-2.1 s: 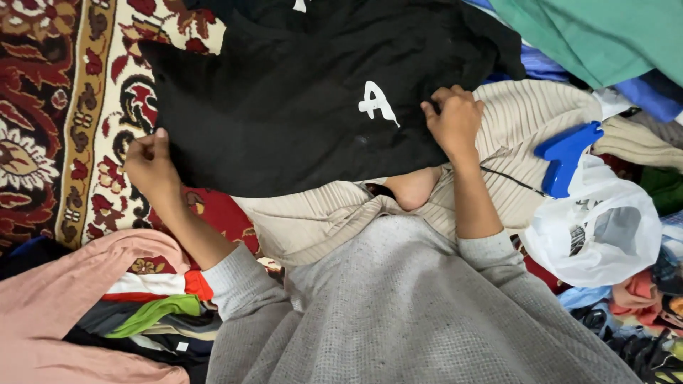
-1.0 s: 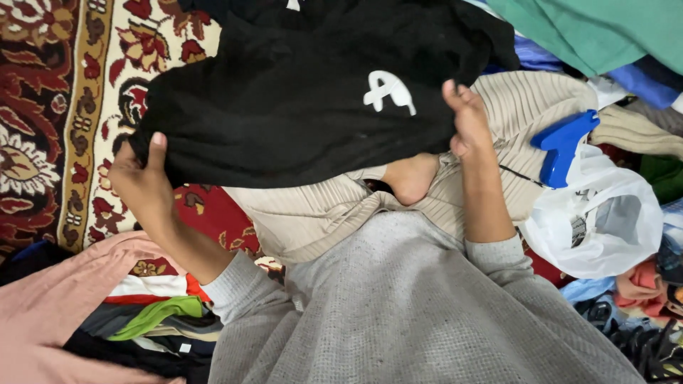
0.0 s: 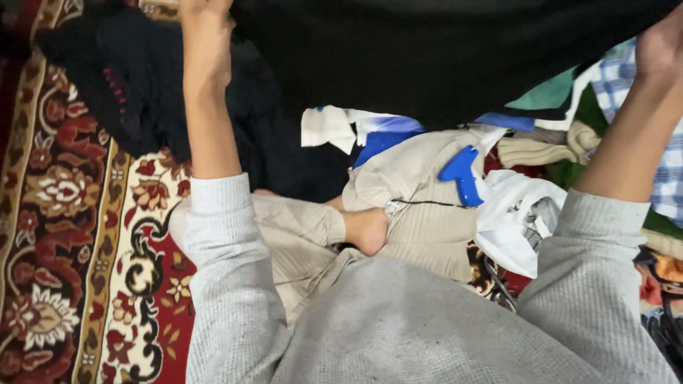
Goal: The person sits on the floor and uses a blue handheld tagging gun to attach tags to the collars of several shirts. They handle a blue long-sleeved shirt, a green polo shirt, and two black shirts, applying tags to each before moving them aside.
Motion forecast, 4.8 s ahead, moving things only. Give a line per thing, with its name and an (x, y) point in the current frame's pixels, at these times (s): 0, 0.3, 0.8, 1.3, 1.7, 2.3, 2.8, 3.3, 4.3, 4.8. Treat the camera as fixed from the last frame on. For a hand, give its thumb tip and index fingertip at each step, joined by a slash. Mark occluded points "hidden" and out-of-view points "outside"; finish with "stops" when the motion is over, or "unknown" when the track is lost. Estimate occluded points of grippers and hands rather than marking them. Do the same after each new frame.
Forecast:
black T-shirt with white logo: (438, 43) outside (445, 26) (476, 7) outside outside outside outside stops
black V-neck shirt with neck label: (203, 91) (203, 91) (203, 91) (203, 91) (203, 91) (203, 91) (203, 91) (203, 91) (224, 69) (266, 109)
left hand: outside outside (320, 72)/(309, 72) (339, 21)/(343, 14) outside (357, 1)/outside (335, 54)/(337, 22) (291, 136)/(272, 120) (209, 125)/(215, 132) (287, 179)/(263, 189)
right hand: outside (629, 1)/outside (545, 64)/(537, 76) (622, 4)/(607, 17) outside (607, 24)/(627, 13) (581, 53)/(634, 16) (369, 106)/(368, 89) (318, 140)/(316, 135) (362, 131)/(361, 133)

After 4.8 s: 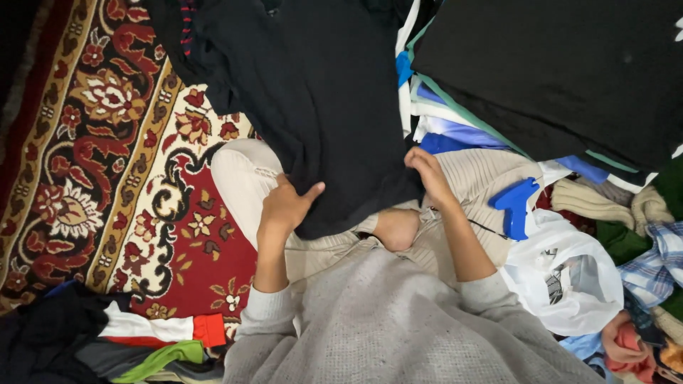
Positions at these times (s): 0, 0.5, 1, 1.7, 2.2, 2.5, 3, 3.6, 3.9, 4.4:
black V-neck shirt with neck label: (331, 117) (327, 113) (319, 107) (328, 150) (348, 170) (363, 192) (333, 114) (307, 147) (305, 158) (311, 190)
left hand: (319, 185)/(290, 183) (314, 188)/(313, 171) (267, 150)/(290, 146) (228, 149)/(248, 134) (225, 145)/(243, 146) (228, 191)/(241, 174) (147, 115)/(128, 78) (198, 169)/(198, 170) (183, 180)/(182, 183) (201, 247)/(194, 253)
right hand: (408, 164)/(405, 165) (380, 129)/(403, 114) (394, 127)/(402, 118) (419, 134)/(409, 133) (481, 149)/(474, 125) (518, 180)/(514, 140) (529, 109)/(577, 63) (425, 155)/(416, 150) (431, 160)/(425, 153) (442, 200)/(430, 191)

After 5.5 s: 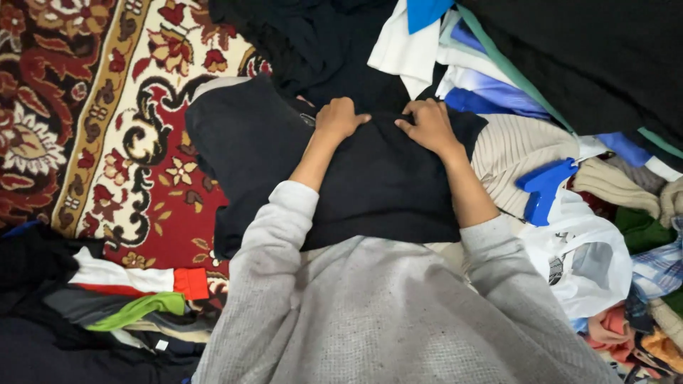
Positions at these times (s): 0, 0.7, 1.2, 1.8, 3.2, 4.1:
black V-neck shirt with neck label: (347, 181) (348, 167) (347, 168) (347, 169) (342, 174) (332, 175)
left hand: (364, 118)/(349, 115) (361, 99)/(359, 63) (362, 102)/(356, 71) (356, 113)/(363, 66) (357, 92)/(353, 81) (353, 94)/(342, 83)
right hand: (399, 124)/(405, 116) (426, 86)/(428, 84) (413, 85)/(418, 58) (408, 88)/(410, 82) (405, 105)/(399, 106) (457, 155)/(452, 149)

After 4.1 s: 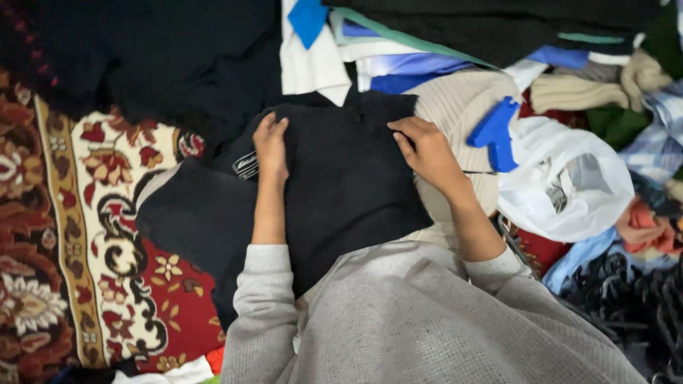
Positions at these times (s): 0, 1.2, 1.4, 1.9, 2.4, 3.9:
black V-neck shirt with neck label: (304, 197) (316, 197) (309, 192) (308, 189) (318, 198) (319, 202)
small striped black-and-white tag: hidden hidden hidden (583, 140) (357, 115) (332, 113)
left hand: (284, 117)/(272, 111) (300, 108)/(309, 118) (288, 114)/(289, 121) (299, 97)/(283, 103) (314, 103)/(311, 101) (320, 129)/(308, 107)
right hand: (397, 133)/(389, 130) (566, 159)/(577, 164) (560, 167)/(569, 175) (574, 134)/(575, 138) (368, 119)/(370, 100) (338, 119)/(347, 113)

